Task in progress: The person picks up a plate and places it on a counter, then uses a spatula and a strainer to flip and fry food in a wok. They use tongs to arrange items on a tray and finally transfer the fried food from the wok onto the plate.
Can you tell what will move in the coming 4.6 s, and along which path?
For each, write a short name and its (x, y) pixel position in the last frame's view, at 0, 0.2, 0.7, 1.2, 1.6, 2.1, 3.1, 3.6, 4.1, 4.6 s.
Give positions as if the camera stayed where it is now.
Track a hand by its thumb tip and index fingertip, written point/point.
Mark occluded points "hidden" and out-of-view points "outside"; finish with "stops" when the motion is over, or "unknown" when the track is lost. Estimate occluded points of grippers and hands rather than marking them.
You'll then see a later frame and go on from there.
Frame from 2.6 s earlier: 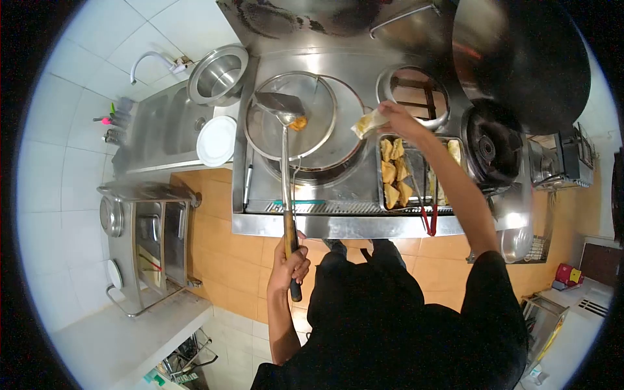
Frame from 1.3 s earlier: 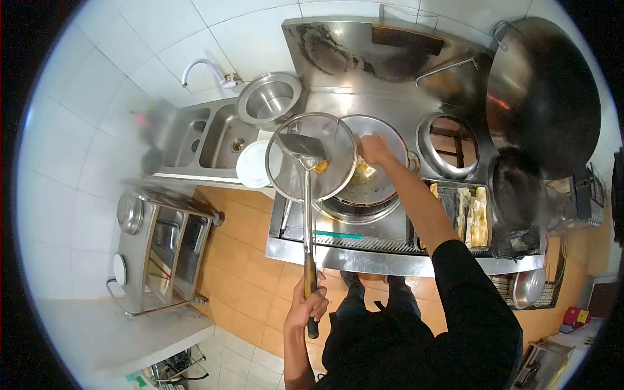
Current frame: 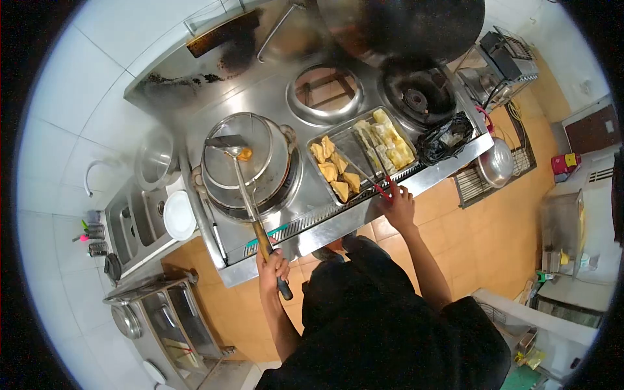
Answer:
long metal spatula with wooden handle: (245, 195) (245, 197) (247, 205) (244, 202) (230, 203) (247, 194) (250, 195) (262, 171) (296, 167) (306, 185)
round wire mesh strainer: (237, 161) (237, 164) (234, 171) (231, 168) (216, 168) (223, 172) (222, 175) (220, 171) (212, 181) (197, 189)
golden-brown fried pastry: (244, 153) (243, 157) (237, 164) (234, 161) (215, 162) (218, 162) (216, 169) (215, 164) (207, 174) (192, 182)
left hand: (279, 250)/(274, 242) (283, 251)/(277, 243) (291, 246)/(284, 240) (283, 246)/(277, 237) (267, 252)/(261, 244) (258, 245)/(270, 246) (256, 245)/(272, 245) (258, 244)/(270, 241) (246, 253)/(257, 253) (232, 259)/(242, 259)
right hand: (381, 203)/(393, 180) (378, 198)/(391, 174) (373, 185)/(388, 158) (360, 176)/(364, 153) (324, 209)/(321, 196) (261, 251)/(270, 245) (257, 236)/(268, 236) (280, 209)/(280, 214) (314, 206)/(316, 217) (318, 214)/(324, 218)

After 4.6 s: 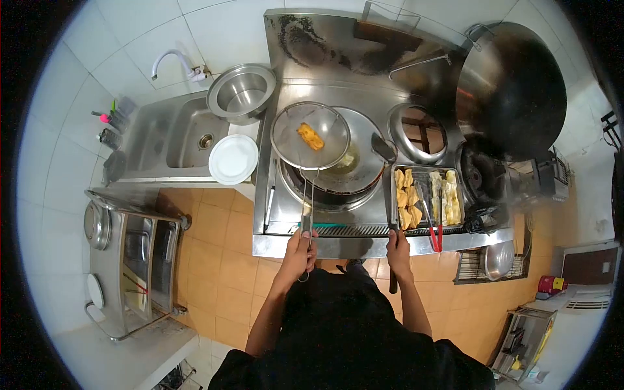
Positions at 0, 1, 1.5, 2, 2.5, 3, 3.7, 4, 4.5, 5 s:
long metal spatula with wooden handle: (393, 200) (416, 163) (411, 168) (410, 181) (410, 168) (406, 165) (414, 156) (412, 153) (412, 147) (410, 136)
round wire mesh strainer: (310, 146) (333, 148) (329, 152) (336, 157) (335, 160) (336, 168) (344, 160) (342, 161) stops
golden-brown fried pastry: (310, 136) (334, 137) (331, 141) (339, 147) (340, 150) (340, 160) (345, 146) (343, 147) (338, 145) (331, 144)
left hand: (306, 230)/(315, 235) (321, 227)/(326, 233) (312, 230)/(317, 234) (312, 233)/(317, 238) (308, 236)/(313, 240) (308, 242)/(312, 248) (313, 236)/(317, 242) stops
right hand: (392, 229)/(391, 234) (434, 185)/(432, 182) (436, 180)/(426, 178) (434, 188)/(427, 190) (445, 172)/(438, 169) (440, 164)/(431, 161) (453, 158)/(443, 152) (451, 154)/(443, 150) (450, 147)/(439, 140) (455, 139)/(442, 132)

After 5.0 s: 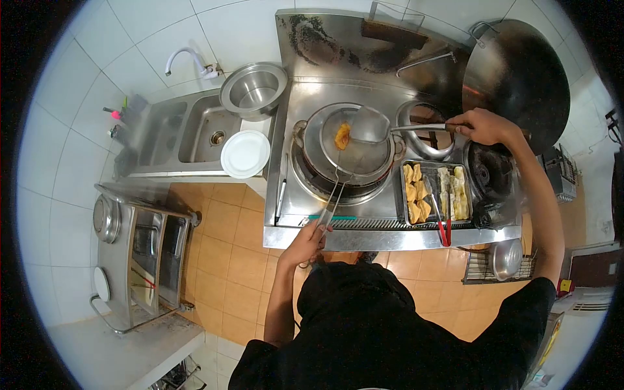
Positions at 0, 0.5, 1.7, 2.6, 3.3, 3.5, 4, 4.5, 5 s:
long metal spatula with wooden handle: (417, 127) (418, 124) (407, 114) (393, 161) (402, 142) (402, 151) (402, 145) (401, 138) (401, 128)
round wire mesh strainer: (350, 152) (352, 148) (346, 133) (355, 135) (354, 118) (356, 130) (357, 124) (356, 113) (354, 100)
golden-brown fried pastry: (342, 136) (343, 133) (341, 121) hidden hidden hidden hidden hidden (340, 95)
left hand: (323, 224)/(329, 230) (325, 223)/(331, 229) (320, 213)/(326, 222) (330, 214)/(335, 222) (327, 211)/(331, 219) (328, 216)/(331, 224) (327, 212)/(332, 219) (327, 209)/(333, 216) (325, 208)/(330, 215)
right hand: (460, 129)/(448, 123) (459, 129)/(449, 119) (454, 148)/(447, 132) (423, 187)/(417, 172) (440, 176)/(431, 160) (441, 181)/(431, 166) (440, 180)/(433, 165) (441, 177)/(434, 160) (446, 172)/(438, 154)

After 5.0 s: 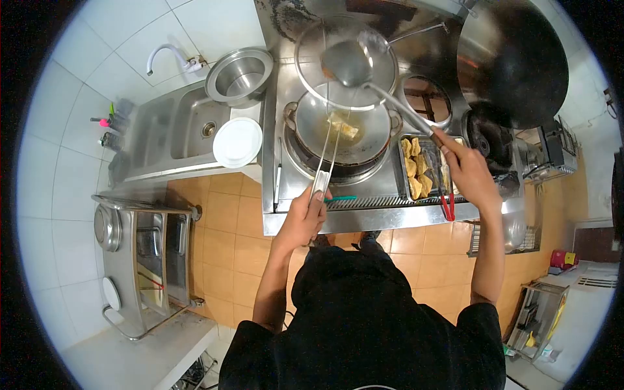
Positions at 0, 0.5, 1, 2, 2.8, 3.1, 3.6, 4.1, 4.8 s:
long metal spatula with wooden handle: (396, 102) (389, 135) (425, 136) (386, 132) (379, 131) (379, 133) (379, 124) (374, 103) (377, 105)
round wire mesh strainer: (343, 76) (341, 120) (293, 117) (280, 115) (280, 117) (281, 115) (279, 115) (269, 120) (287, 116)
golden-brown fried pastry: (328, 72) (331, 114) (286, 105) (271, 105) (272, 106) (272, 103) (270, 103) (260, 109) (278, 102)
pale rectangular pastry: (343, 126) (343, 126) (343, 126) (329, 122) (329, 123) (327, 120) (317, 116) (307, 142) (307, 142)
left hand: (321, 192)/(328, 198) (319, 204)/(327, 210) (285, 203)/(293, 207) (281, 210)/(290, 213) (281, 213)/(290, 217) (281, 212)/(290, 216) (281, 212)/(290, 216) (276, 216)/(286, 219) (284, 213)/(294, 216)
right hand: (447, 146)/(437, 128) (433, 169)/(424, 152) (465, 150)/(454, 137) (414, 131)/(403, 128) (410, 134)/(400, 130) (415, 139)/(401, 131) (413, 124)/(404, 119) (409, 102)/(400, 99) (413, 121)/(403, 109)

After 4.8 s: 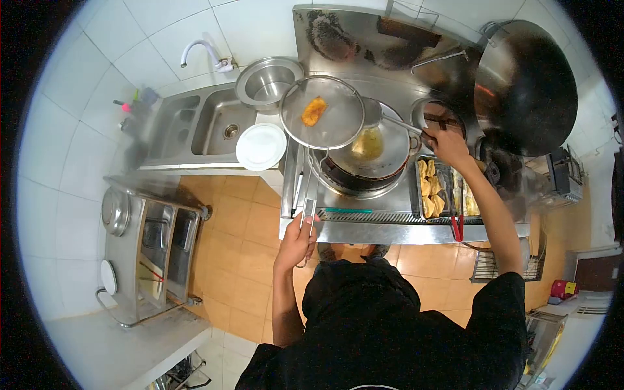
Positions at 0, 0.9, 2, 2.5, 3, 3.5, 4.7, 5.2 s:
long metal spatula with wooden handle: (402, 124) (422, 146) (430, 149) (414, 143) (422, 143) (438, 140) (443, 144) (439, 125)
round wire mesh strainer: (321, 124) (329, 121) (364, 132) (357, 138) (370, 142) (371, 138) (377, 142) (377, 145)
golden-brown fried pastry: (314, 110) (323, 108) (359, 120) (351, 125) (364, 131) (365, 124) (386, 129) (373, 135)
left hand: (309, 215)/(317, 219) (311, 208)/(318, 215) (345, 206)/(349, 213) (341, 214)/(346, 218) (348, 216)/(352, 222) stops
right hand: (433, 141)/(424, 130) (454, 182)/(444, 162) (455, 186)/(456, 170) (434, 183)/(434, 166) (449, 182)/(446, 163) (471, 139)/(456, 132) (476, 151)/(464, 141) (476, 134)/(461, 122)

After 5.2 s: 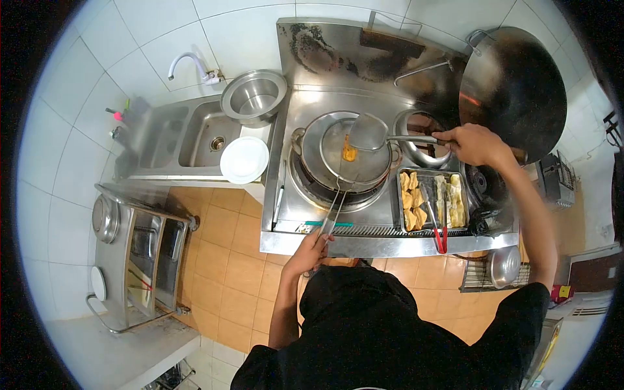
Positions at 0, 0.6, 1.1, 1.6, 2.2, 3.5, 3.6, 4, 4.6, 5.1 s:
long metal spatula with wooden handle: (414, 138) (391, 174) (394, 158) (399, 146) (400, 160) (379, 189) (381, 174) (388, 168) (386, 179) (397, 159)
round wire mesh strainer: (353, 160) (362, 159) (348, 141) (349, 124) (354, 140) (345, 167) (347, 156) (353, 145) (351, 157) (356, 130)
golden-brown fried pastry: (349, 149) hidden hidden hidden hidden hidden hidden hidden hidden (352, 94)
left hand: (326, 233)/(331, 240) (335, 233)/(338, 239) (323, 232)/(326, 239) (327, 220)/(330, 228) (326, 225)/(329, 233) (313, 240)/(316, 244) (313, 237)/(316, 242) (315, 230)/(318, 237) (315, 235)/(316, 242) (315, 223)/(316, 229)
right hand: (453, 146)/(438, 134) (421, 198)/(413, 185) (428, 186)/(420, 168) (433, 176)/(426, 161) (433, 189)/(425, 174) (410, 216)/(404, 200) (417, 211)/(412, 194) (423, 209)/(419, 190) (414, 209)/(411, 193) (428, 201)/(426, 182)

